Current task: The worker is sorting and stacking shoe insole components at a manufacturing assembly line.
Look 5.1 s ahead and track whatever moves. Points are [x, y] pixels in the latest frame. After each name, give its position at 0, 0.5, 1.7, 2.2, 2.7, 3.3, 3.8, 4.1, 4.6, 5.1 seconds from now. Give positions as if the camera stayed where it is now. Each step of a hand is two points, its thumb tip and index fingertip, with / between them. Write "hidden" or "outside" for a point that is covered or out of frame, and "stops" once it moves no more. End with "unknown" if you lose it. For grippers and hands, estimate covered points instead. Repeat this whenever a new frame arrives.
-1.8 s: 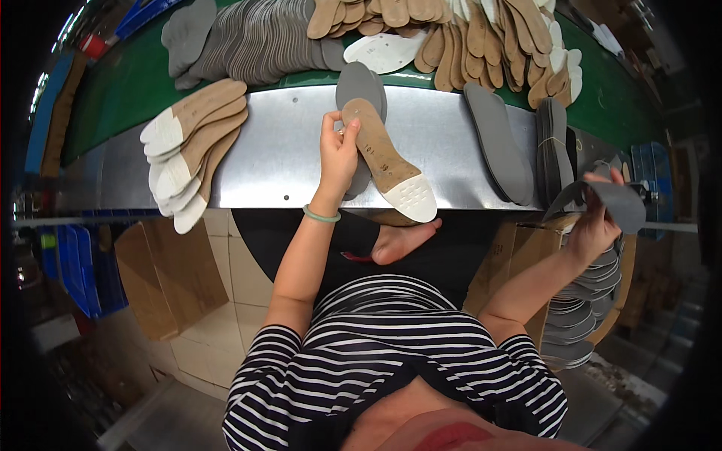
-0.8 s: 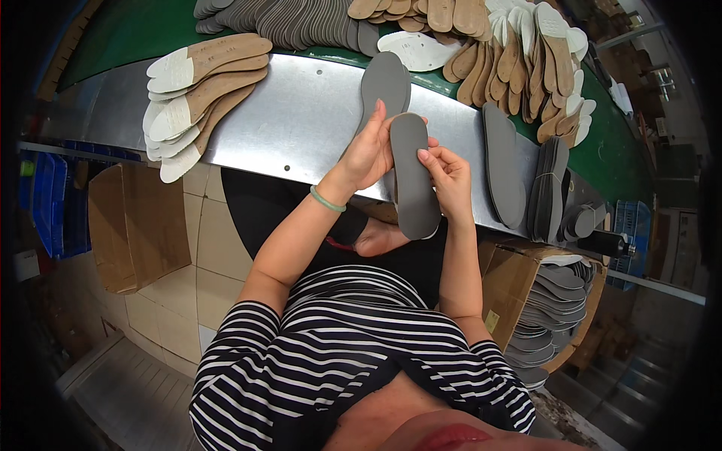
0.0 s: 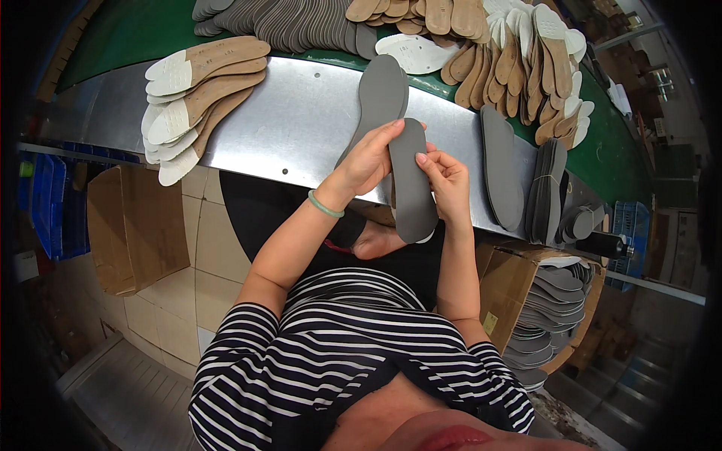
gray foam insole: [411, 180] [403, 187] [425, 186] [416, 187] [419, 186] [423, 133] [391, 109] stops
tan insole with white toe: [206, 60] [206, 60] [206, 60] [206, 60] [206, 60] [206, 60] [206, 60] [198, 62] [341, 27] [472, 191]
gray foam insole: [501, 167] [501, 167] [501, 167] [501, 167] [501, 167] [501, 167] [501, 158] [500, 144] [494, 164] [554, 241]
left hand: [395, 115]/[425, 130] [378, 110]/[404, 117] [371, 114]/[379, 101] [385, 181]/[394, 151] [382, 181]/[388, 163] [375, 113]/[369, 89] [256, 69]/[245, 46] [246, 67]/[240, 57] [340, 48]/[337, 33] [488, 162]/[489, 151]
right hand: [421, 155]/[417, 163] [416, 190]/[419, 179] [412, 187]/[410, 183] [420, 201]/[428, 168] [420, 176]/[427, 174] [487, 139]/[494, 136] [496, 150]/[501, 151] [495, 146]/[498, 148] [495, 172]/[501, 170] [565, 247]/[576, 241]

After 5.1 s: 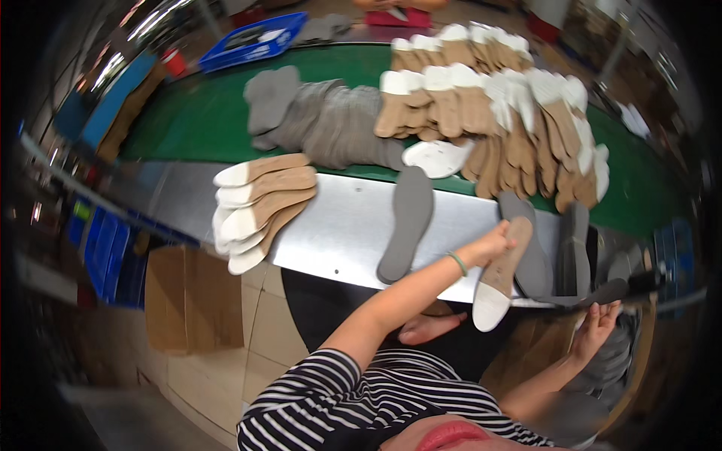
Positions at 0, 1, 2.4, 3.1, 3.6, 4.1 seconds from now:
tan insole with white toe: [501, 272] hidden hidden hidden [465, 227] hidden
gray foam insole: [581, 298] [447, 262] [432, 259] [434, 267] stops
left hand: [515, 242]/[516, 231] [415, 202]/[459, 215] [411, 201]/[430, 199] [414, 206]/[425, 201] [430, 253]/[437, 230] [432, 256]/[437, 240]
right hand: [593, 300]/[604, 290] [453, 241]/[448, 249] [449, 270]/[451, 262] [450, 270]/[450, 269] [460, 270]/[469, 235] [459, 250]/[468, 242]

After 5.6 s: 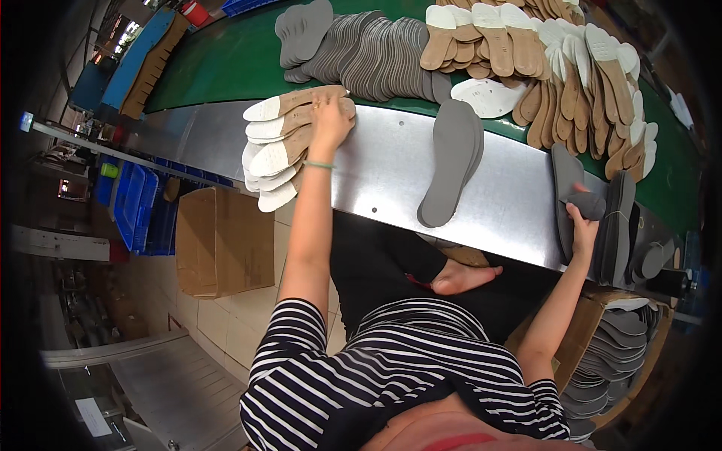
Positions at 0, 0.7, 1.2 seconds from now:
tan insole with white toe: [296, 120] [308, 112] [292, 143]
gray foam insole: [584, 204] [603, 308] [556, 364]
left hand: [347, 113]/[340, 94] [339, 114]/[337, 108] [264, 107]/[257, 94]
right hand: [572, 201]/[579, 190] [609, 299]/[609, 295] [575, 366]/[585, 347]

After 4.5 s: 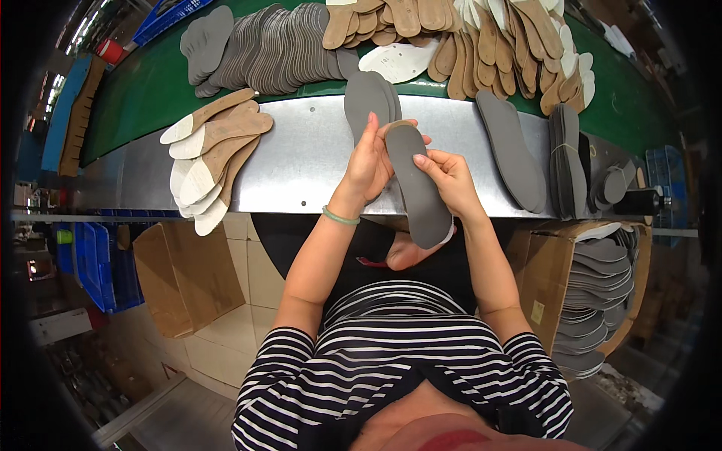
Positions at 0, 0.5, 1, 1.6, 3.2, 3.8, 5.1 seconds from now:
tan insole with white toe: [399, 125] hidden hidden hidden [425, 140] hidden hidden
gray foam insole: [419, 186] [421, 185] [420, 183] [411, 184] [407, 208] [411, 200] [377, 134]
gray foam insole: [511, 150] [511, 150] [511, 150] [511, 150] [511, 150] [511, 150] [580, 201]
left hand: [370, 113]/[418, 124] [370, 118]/[425, 129] [369, 119]/[422, 129] [376, 120]/[400, 121] [403, 172]/[407, 148] [404, 181]/[410, 159] [477, 184]/[497, 160]
right hand: [418, 155]/[409, 166] [421, 158]/[415, 170] [420, 156]/[412, 168] [424, 184]/[425, 174] [432, 188]/[436, 166] [446, 152]/[448, 143] [574, 192]/[581, 179]

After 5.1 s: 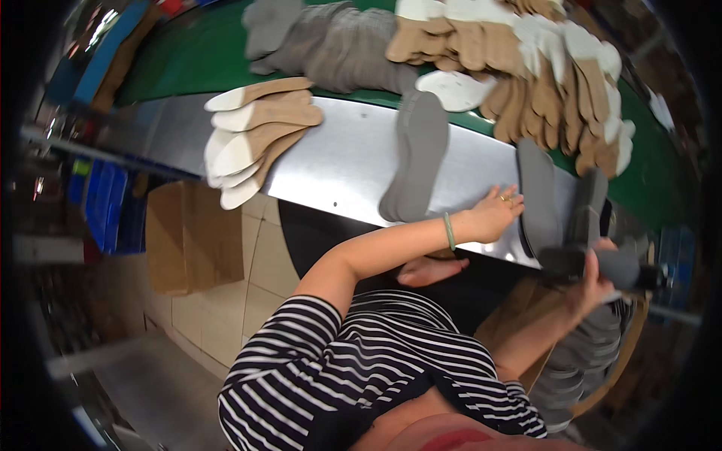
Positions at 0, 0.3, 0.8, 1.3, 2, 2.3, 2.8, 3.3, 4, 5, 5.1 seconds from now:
tan insole with white toe: [258, 91] [258, 91] [256, 80] [447, 164] [449, 120] hidden hidden hidden hidden hidden hidden
gray foam insole: [592, 265] [532, 232] [489, 221] [494, 199] [454, 185] [455, 183] [451, 183] [442, 177] [439, 221] [446, 196] [437, 162]
left hand: [502, 225]/[525, 207] [378, 89]/[378, 68] [290, 73]/[279, 44] [436, 120]/[448, 118] [417, 108]/[465, 130] [420, 108]/[467, 130] [436, 121]/[459, 129] [414, 109]/[439, 112] [455, 196]/[474, 172] [445, 183]/[458, 153] [437, 145]/[434, 115]
right hand: [589, 254]/[599, 244] [529, 231]/[547, 199] [492, 200]/[492, 203] [500, 185]/[504, 200] [459, 163]/[453, 167] [462, 162]/[455, 170] [458, 172]/[457, 173] [461, 201]/[466, 191] [478, 207]/[481, 196] [505, 153]/[493, 153] [496, 152]/[485, 153]

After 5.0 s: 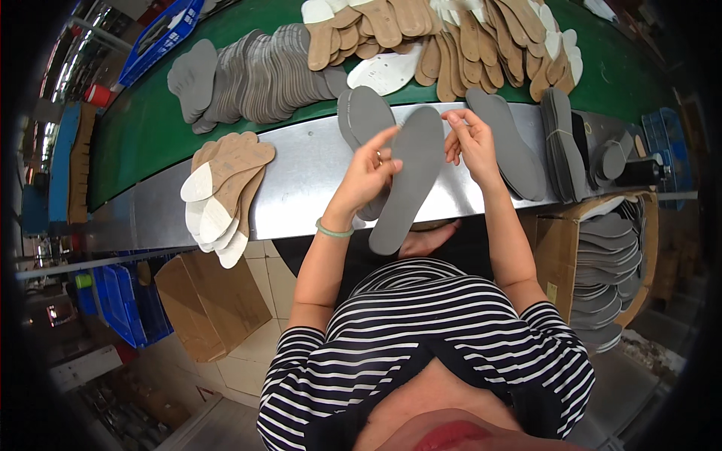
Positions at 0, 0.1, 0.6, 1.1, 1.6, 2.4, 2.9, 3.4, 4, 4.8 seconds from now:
gray foam insole: [410, 179] [389, 151] [372, 131] [394, 143] [381, 138] [396, 114] [382, 139] [448, 123] [251, 28] [198, 78]
left hand: [404, 168]/[406, 134] [384, 136]/[371, 107] [381, 146]/[353, 126] [393, 154]/[379, 132] [378, 105]/[369, 97] [284, 76]/[319, 71] [312, 110]/[359, 117] [430, 164]/[420, 126] [260, 81]/[242, 69] [261, 175]/[248, 148]
right hand: [450, 117]/[440, 120] [442, 119]/[433, 122] [388, 149]/[399, 124] [420, 188]/[418, 154] [390, 148]/[400, 112] [404, 135]/[429, 109] [388, 163]/[420, 136] [431, 146]/[427, 130] [417, 143]/[425, 120] [459, 132]/[462, 125]

